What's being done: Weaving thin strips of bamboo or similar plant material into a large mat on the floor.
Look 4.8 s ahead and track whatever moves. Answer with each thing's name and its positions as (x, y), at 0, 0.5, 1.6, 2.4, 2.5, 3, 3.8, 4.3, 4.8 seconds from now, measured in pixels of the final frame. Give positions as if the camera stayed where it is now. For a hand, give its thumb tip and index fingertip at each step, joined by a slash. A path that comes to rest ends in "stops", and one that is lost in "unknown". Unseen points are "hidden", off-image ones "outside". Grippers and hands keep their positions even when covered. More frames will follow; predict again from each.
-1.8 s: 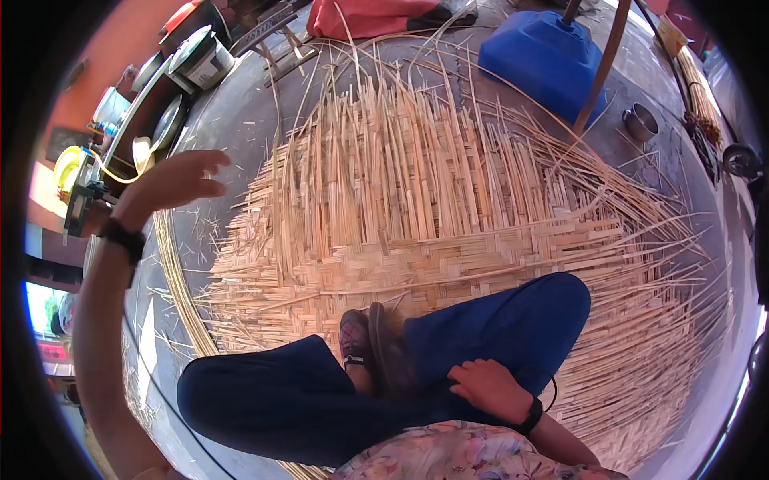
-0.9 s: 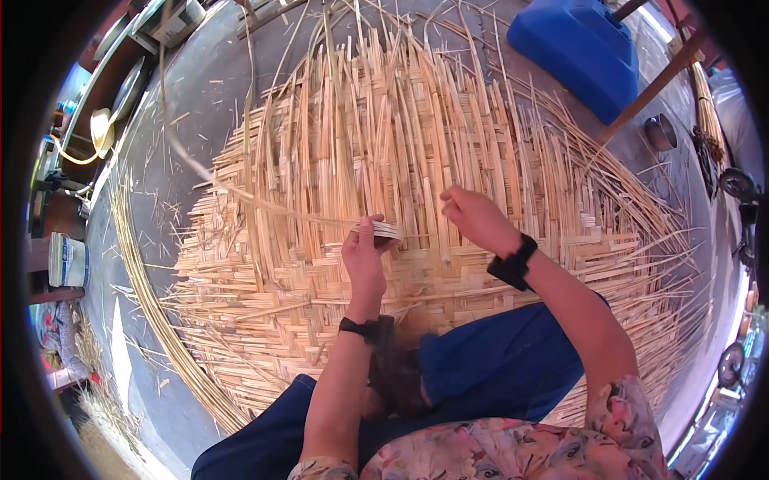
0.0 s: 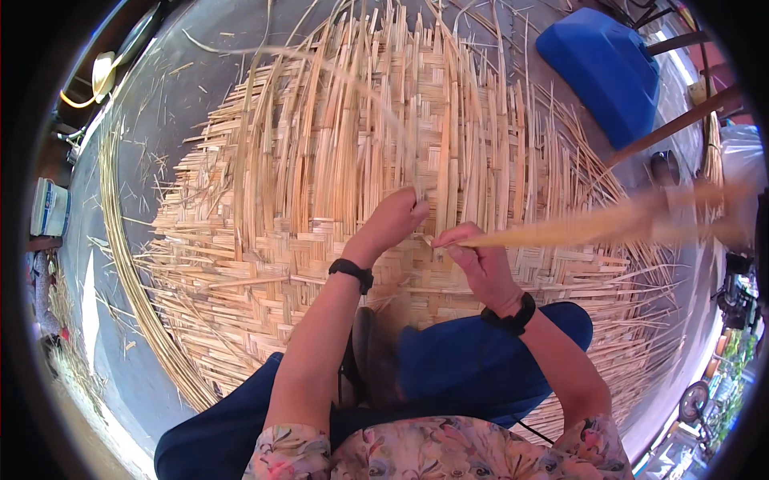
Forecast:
long flat bamboo strip: (529, 234) (603, 225) (371, 162) (624, 239) (636, 228) (473, 130) (496, 115) (594, 245) (619, 234)
left hand: (422, 196)/(421, 212) (352, 203)/(334, 183) (427, 190)/(442, 196) (531, 216)/(511, 191) (553, 232)/(540, 207) (528, 203)/(531, 206) (529, 204)/(527, 204) (472, 179)/(471, 177) (498, 202)/(496, 192)
right hand: (452, 246)/(445, 244) (472, 225)/(476, 219) (503, 183)/(506, 177) (643, 231)/(646, 221) (640, 235)/(644, 219) (634, 256)/(630, 246) (535, 237)/(532, 220) (597, 267)/(609, 242) (578, 240)/(576, 229)

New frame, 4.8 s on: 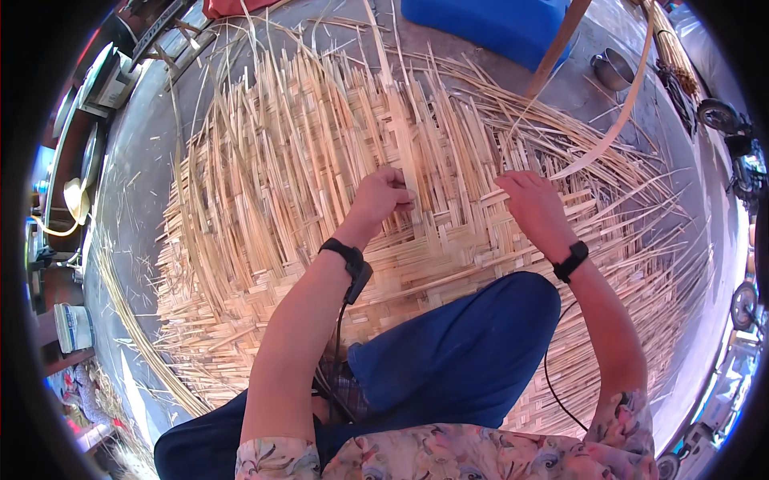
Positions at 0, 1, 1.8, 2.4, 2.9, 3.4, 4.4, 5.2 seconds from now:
long flat bamboo strip: (565, 172) hidden (441, 171) (448, 153) (480, 151) (502, 212) stops
left hand: (409, 193)/(409, 184) (404, 234)/(407, 225) (480, 188)/(502, 201) (489, 194)/(499, 205) (498, 192)/(506, 195) (460, 267)/(461, 228) (454, 278)/(466, 255) (467, 276)/(460, 234)
right hand: (514, 198)/(507, 187) (500, 208)/(505, 204) (528, 196)/(531, 189) (501, 181)/(510, 175) (525, 220)/(522, 210) (535, 197)/(535, 197) (531, 209)/(534, 202) (526, 208)/(527, 204)

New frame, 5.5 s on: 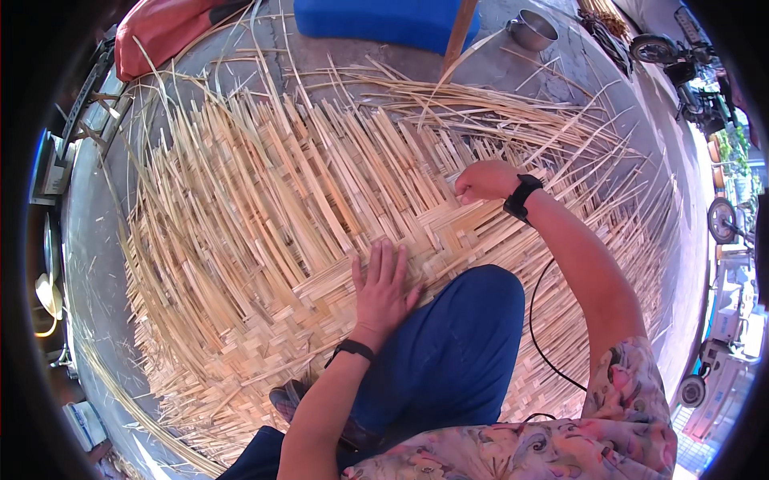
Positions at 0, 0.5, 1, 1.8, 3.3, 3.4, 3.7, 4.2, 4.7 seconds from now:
left hand: (419, 285)/(402, 246) (421, 287)/(404, 249) (407, 257)/(394, 227) (389, 168)/(380, 160) (405, 188)/(402, 179) (406, 189)/(403, 181) (406, 197)/(396, 191) (417, 190)/(384, 177) (414, 285)/(402, 245)
right hand: (464, 201)/(465, 194) (402, 174)/(409, 171) (409, 178)/(413, 175) (399, 185)/(399, 186) (416, 202)/(415, 194) (417, 203)/(416, 194) (415, 205)/(416, 196) (443, 173)/(448, 170) (473, 208)/(472, 194)

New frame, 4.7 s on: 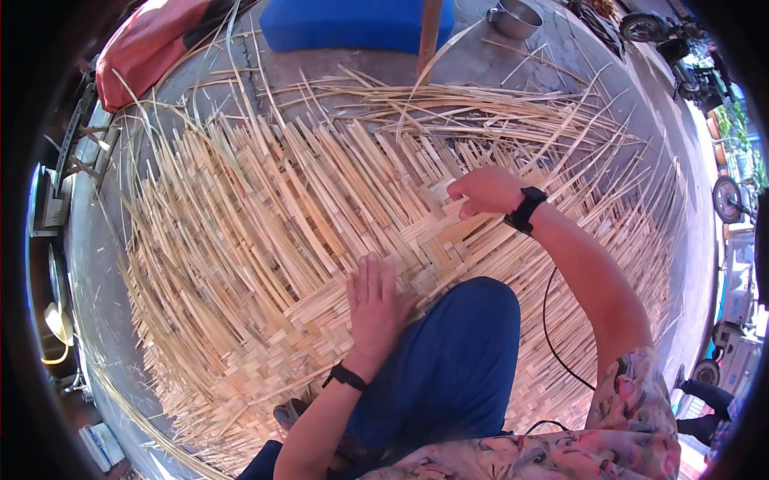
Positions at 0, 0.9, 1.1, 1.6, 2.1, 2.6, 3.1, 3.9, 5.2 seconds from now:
left hand: (408, 299)/(392, 261) (426, 304)/(409, 274) (426, 306)/(412, 278) (423, 309)/(412, 279) (421, 307)/(410, 279) (364, 215)/(361, 209) (375, 245)/(368, 232) (405, 298)/(386, 261) (308, 315)/(263, 307)
right hand: (466, 216)/(464, 200) (445, 183)/(454, 178) (442, 178)/(449, 174) (461, 213)/(465, 209) (457, 207)/(461, 206) (466, 217)/(474, 210) (451, 185)/(449, 180) (459, 208)/(460, 199) (333, 235)/(334, 214)

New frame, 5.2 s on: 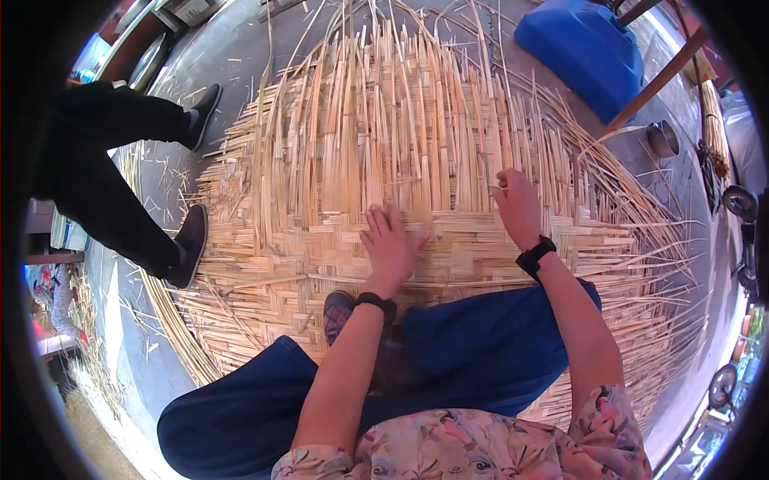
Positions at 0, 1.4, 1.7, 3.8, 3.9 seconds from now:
left hand: (426, 234)/(389, 203) (127, 310)/(137, 247) unknown
right hand: (496, 188)/(509, 174) (481, 188)/(495, 178) (463, 184)/(494, 166) (481, 234)/(475, 221) (500, 207)/(493, 195)

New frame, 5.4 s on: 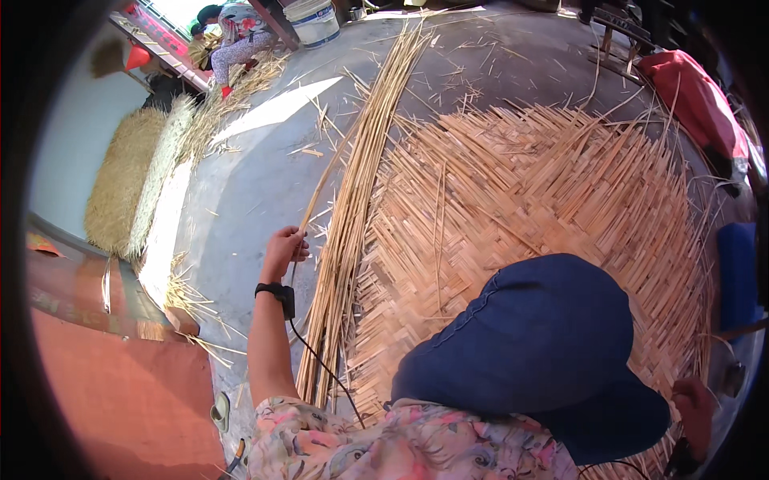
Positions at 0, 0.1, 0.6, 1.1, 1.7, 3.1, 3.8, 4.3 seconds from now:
long thin bamboo strip: (300, 234) (294, 243) (461, 110) (611, 217) (606, 241) (603, 171) (577, 216) (652, 281)
left hand: (298, 237)/(303, 241) (295, 243)/(298, 247) (465, 127)/(476, 113) (598, 190)/(598, 185) (597, 233)/(595, 226) (600, 116)/(604, 106) (545, 194)/(544, 189) (636, 262)/(634, 255)
right hand: (684, 398)/(685, 391) (659, 401)/(660, 389) (614, 284)/(631, 233) (637, 303)/(634, 304) (633, 313)/(635, 313) (659, 308)/(658, 304) (662, 286)/(659, 279) (701, 322)/(703, 313)

